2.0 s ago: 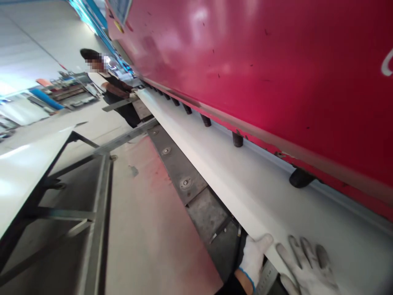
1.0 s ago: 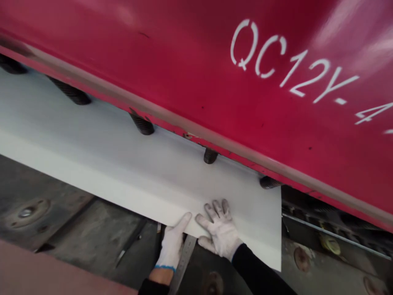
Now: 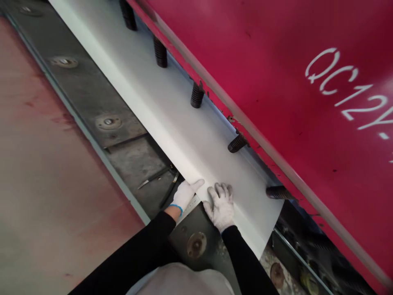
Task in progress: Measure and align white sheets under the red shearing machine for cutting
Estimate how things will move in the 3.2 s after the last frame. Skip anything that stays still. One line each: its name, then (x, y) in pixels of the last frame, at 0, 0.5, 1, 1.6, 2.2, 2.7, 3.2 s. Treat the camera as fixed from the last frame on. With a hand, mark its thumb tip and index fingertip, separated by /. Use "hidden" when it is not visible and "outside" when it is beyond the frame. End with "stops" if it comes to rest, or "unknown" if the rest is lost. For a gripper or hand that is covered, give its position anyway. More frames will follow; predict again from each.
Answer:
long white sheet: (160, 111) (157, 105) (161, 111) (159, 107) (171, 129) (174, 129) (177, 129)
steel ruler: (184, 215) (129, 255) (134, 247) (138, 244) (117, 264) (127, 255) (128, 254)
left hand: (202, 181)/(197, 181) (201, 195)/(193, 194) (201, 192)/(192, 192) (201, 192)/(193, 191) (199, 194)/(193, 192) stops
right hand: (205, 203)/(209, 190) (205, 200)/(209, 187) (215, 220)/(220, 202) unknown

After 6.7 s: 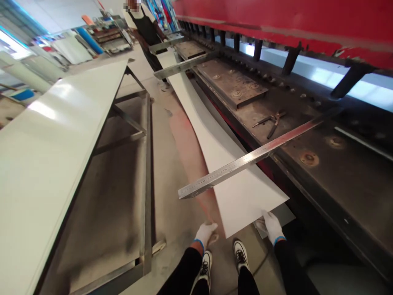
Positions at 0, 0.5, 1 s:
left hand: (221, 223)/(214, 225) outside outside

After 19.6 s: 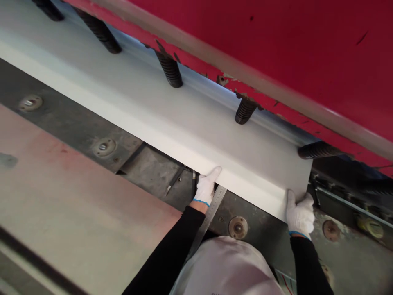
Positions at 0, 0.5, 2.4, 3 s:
steel ruler: (207, 221) (205, 221) (203, 196) (203, 198)
long white sheet: (154, 115) (158, 111) (179, 126) (172, 121)
left hand: (219, 168)/(212, 168) (219, 167)/(211, 166) (217, 176)/(209, 172) (217, 177)/(211, 175)
right hand: (290, 190)/(307, 195) (291, 191)/(306, 194) (285, 189)/(296, 186) (284, 188)/(294, 187)

